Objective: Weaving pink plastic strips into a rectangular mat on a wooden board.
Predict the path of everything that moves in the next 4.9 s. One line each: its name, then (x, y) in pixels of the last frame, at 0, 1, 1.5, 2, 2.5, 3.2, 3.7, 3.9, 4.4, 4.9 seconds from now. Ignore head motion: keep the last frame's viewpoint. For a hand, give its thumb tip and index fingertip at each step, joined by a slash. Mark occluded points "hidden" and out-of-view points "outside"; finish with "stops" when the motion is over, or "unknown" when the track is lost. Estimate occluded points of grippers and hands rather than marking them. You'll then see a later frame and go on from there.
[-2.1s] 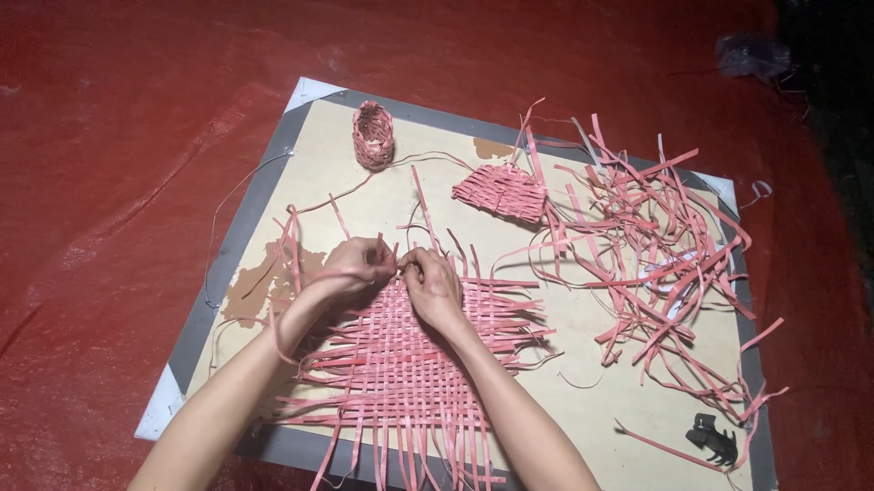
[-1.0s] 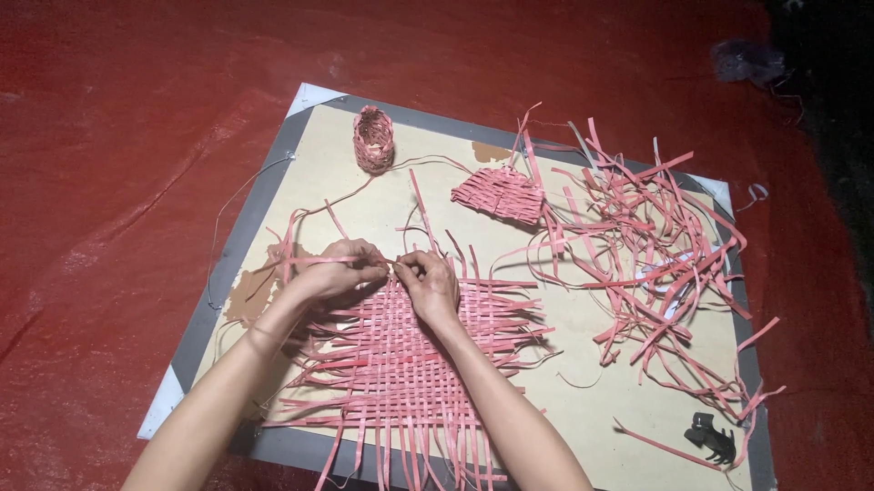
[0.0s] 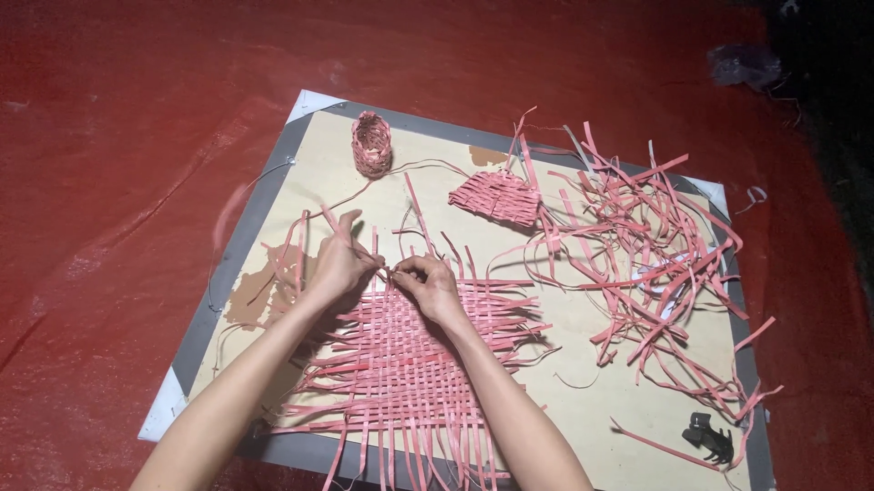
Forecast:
left hand: (381, 263)/(362, 217) (371, 268)/(366, 268) (374, 270)/(374, 272) (372, 287)/(362, 255) (405, 310)/(392, 272) (414, 312)/(388, 279) (414, 311)/(388, 286) (412, 314)/(386, 288) (414, 313)/(391, 289) (414, 312)/(400, 258)
right hand: (396, 277)/(397, 270) (401, 285)/(409, 260) (405, 297)/(398, 287) (421, 290)/(413, 277) (416, 305)/(417, 283) (426, 307)/(432, 286) (426, 306)/(430, 285) (426, 305)/(430, 285) (424, 305)/(429, 289) (424, 300)/(431, 274)

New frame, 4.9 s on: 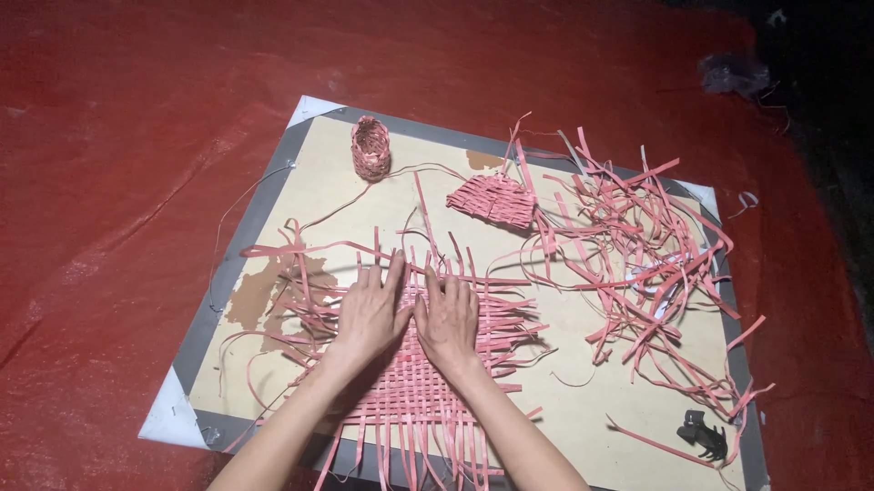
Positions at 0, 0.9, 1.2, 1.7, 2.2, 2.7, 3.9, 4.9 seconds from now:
long pink plastic strip: (381, 255) (386, 274) (388, 275) (386, 277) (384, 279) (394, 279) (395, 278) (384, 281)
left hand: (411, 313)/(397, 259) (413, 310)/(395, 280) (412, 307)/(395, 278) (410, 308)/(396, 278) (407, 310)/(413, 278) stops
right hand: (421, 300)/(428, 274) (429, 300)/(430, 282) (431, 301)/(433, 282) (431, 299)/(432, 289) (429, 301)/(425, 279) (536, 280)/(524, 256) (439, 307)/(433, 281) (437, 307)/(432, 283)

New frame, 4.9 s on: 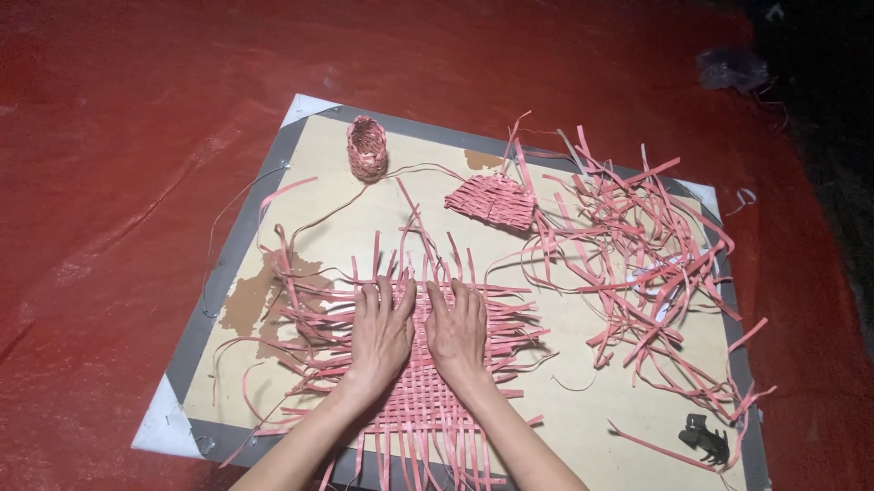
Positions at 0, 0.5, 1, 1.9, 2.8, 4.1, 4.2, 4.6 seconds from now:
long pink plastic strip: (382, 285) (380, 286) (377, 285) (377, 284) (376, 282) (358, 282) stops
left hand: (406, 316)/(410, 283) (407, 320)/(410, 284) (406, 319)/(409, 286) (408, 320)/(411, 289) (362, 299)/(374, 283) (326, 295)/(334, 296) (330, 290)/(337, 292) (347, 291)/(345, 286)
right hand: (437, 312)/(431, 287) (436, 314)/(429, 288) (431, 312)/(422, 283) (430, 294)/(420, 278) (415, 287)/(390, 284) (415, 292)/(387, 284) (415, 292)/(382, 278) (409, 290)/(373, 285)

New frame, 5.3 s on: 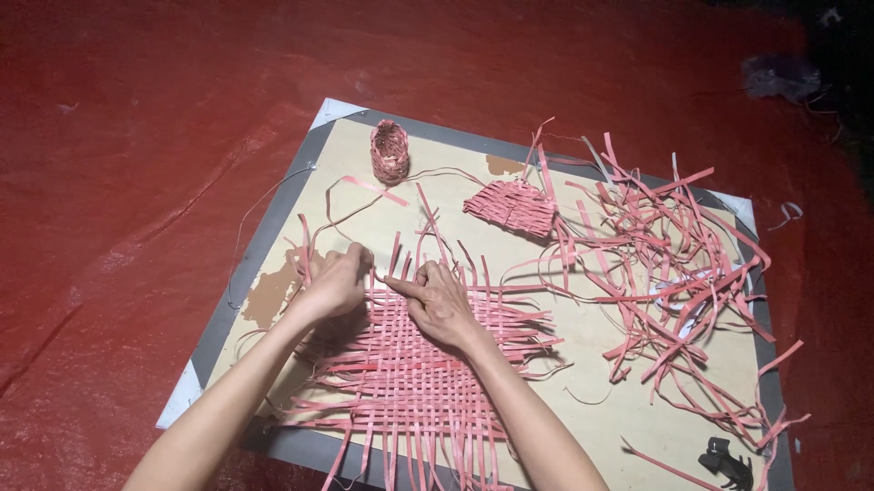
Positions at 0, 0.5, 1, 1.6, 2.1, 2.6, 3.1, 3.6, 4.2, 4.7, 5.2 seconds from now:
left hand: (357, 284)/(366, 265) (368, 275)/(364, 273) (358, 297)/(372, 268) (372, 333)/(370, 285) (364, 347)/(373, 281) (368, 352)/(378, 277) (369, 354)/(389, 257) (368, 355)/(388, 262) (364, 350)/(385, 265) stops
right hand: (414, 302)/(388, 287) (412, 302)/(388, 286) (411, 301)/(390, 288) (392, 309)/(386, 289) (393, 310)/(387, 289) (392, 310)/(387, 288) (393, 309)/(386, 286) (396, 305)/(387, 290) (387, 311)/(383, 287) (384, 319)/(383, 287) (383, 319)/(383, 290)

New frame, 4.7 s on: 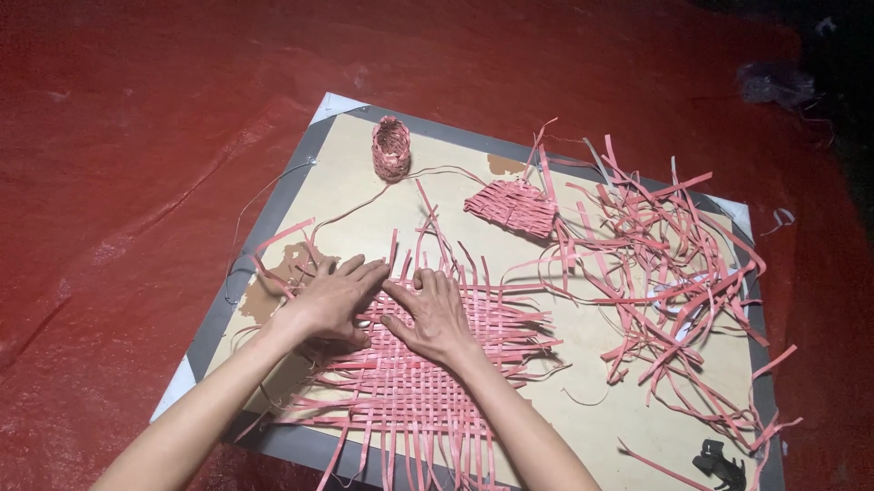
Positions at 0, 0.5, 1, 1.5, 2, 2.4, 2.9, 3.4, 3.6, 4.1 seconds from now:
left hand: (366, 348)/(387, 268) (368, 349)/(388, 267) (370, 349)/(388, 263) (371, 350)/(389, 264) (370, 352)/(393, 264) (370, 351)/(392, 264) (371, 352)/(394, 267) (367, 349)/(396, 268) (364, 346)/(387, 278) outside/(306, 472)
right hand: (383, 321)/(382, 289) (382, 321)/(382, 292) (381, 320)/(379, 294) (382, 320)/(382, 297) (371, 336)/(384, 305) (373, 333)/(383, 304) (370, 333)/(382, 303) (370, 334)/(383, 304) (371, 333)/(379, 298) (368, 327)/(373, 288)

